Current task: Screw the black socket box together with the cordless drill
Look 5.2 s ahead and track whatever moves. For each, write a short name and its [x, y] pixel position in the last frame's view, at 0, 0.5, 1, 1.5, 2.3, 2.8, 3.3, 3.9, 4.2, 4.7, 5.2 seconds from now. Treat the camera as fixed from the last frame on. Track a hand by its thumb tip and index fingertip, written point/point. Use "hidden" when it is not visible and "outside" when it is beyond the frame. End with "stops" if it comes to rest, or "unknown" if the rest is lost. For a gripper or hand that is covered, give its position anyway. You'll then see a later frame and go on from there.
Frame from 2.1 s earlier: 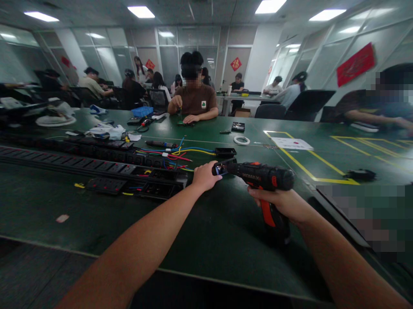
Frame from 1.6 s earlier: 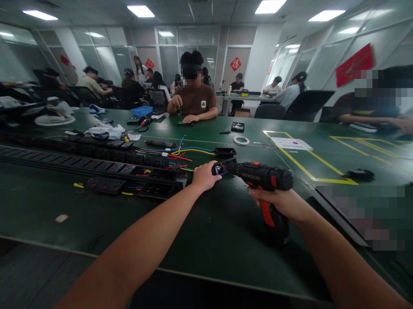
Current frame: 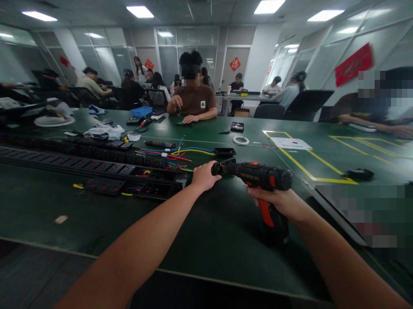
right hand: [247, 190]/[251, 195] [247, 190]/[253, 196] [248, 190]/[253, 196] [247, 190]/[251, 194] [248, 189]/[246, 188] [247, 190]/[248, 192] [247, 191]/[250, 195] [247, 191]/[252, 194] [247, 190]/[252, 193] [248, 190]/[249, 191] [249, 188]/[247, 190]

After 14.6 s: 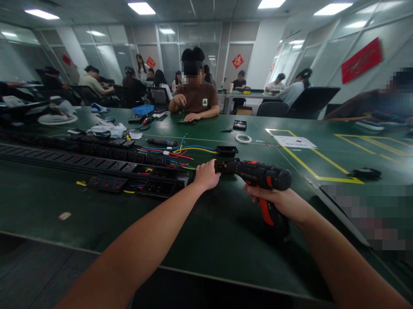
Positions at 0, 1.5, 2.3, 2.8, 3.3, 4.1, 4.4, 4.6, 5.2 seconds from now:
black and orange cordless drill: [264, 180] [266, 181] [262, 182] [264, 182] [256, 186] [257, 184] [258, 184] [258, 184] [262, 179]
right hand: [246, 189]/[246, 188] [247, 189]/[247, 187] [245, 190]/[244, 188] [245, 190]/[247, 192] [239, 196]/[244, 194] [238, 192]/[239, 186] [238, 192]/[239, 186] [238, 192]/[240, 185] [243, 187]/[243, 184]

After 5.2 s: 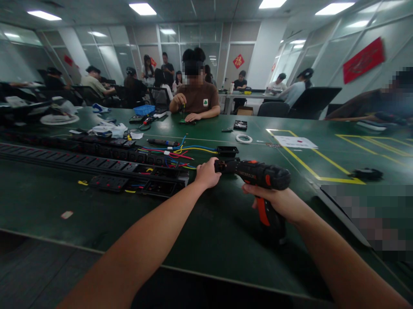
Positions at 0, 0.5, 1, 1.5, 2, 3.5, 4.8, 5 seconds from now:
right hand: [244, 187]/[244, 184] [243, 188]/[244, 186] [243, 189]/[243, 188] [245, 188]/[246, 191] [246, 188]/[250, 191] [245, 191]/[245, 189] [240, 190]/[238, 181] [243, 190]/[244, 188]

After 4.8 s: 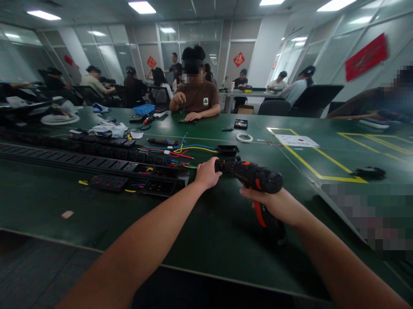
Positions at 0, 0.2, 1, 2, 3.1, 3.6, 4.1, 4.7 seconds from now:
right hand: [240, 189]/[238, 180] [243, 189]/[244, 187] [244, 189]/[245, 188] [242, 189]/[242, 187] [244, 188]/[250, 193] [242, 190]/[243, 187] [242, 189]/[245, 190] [244, 188]/[250, 193]

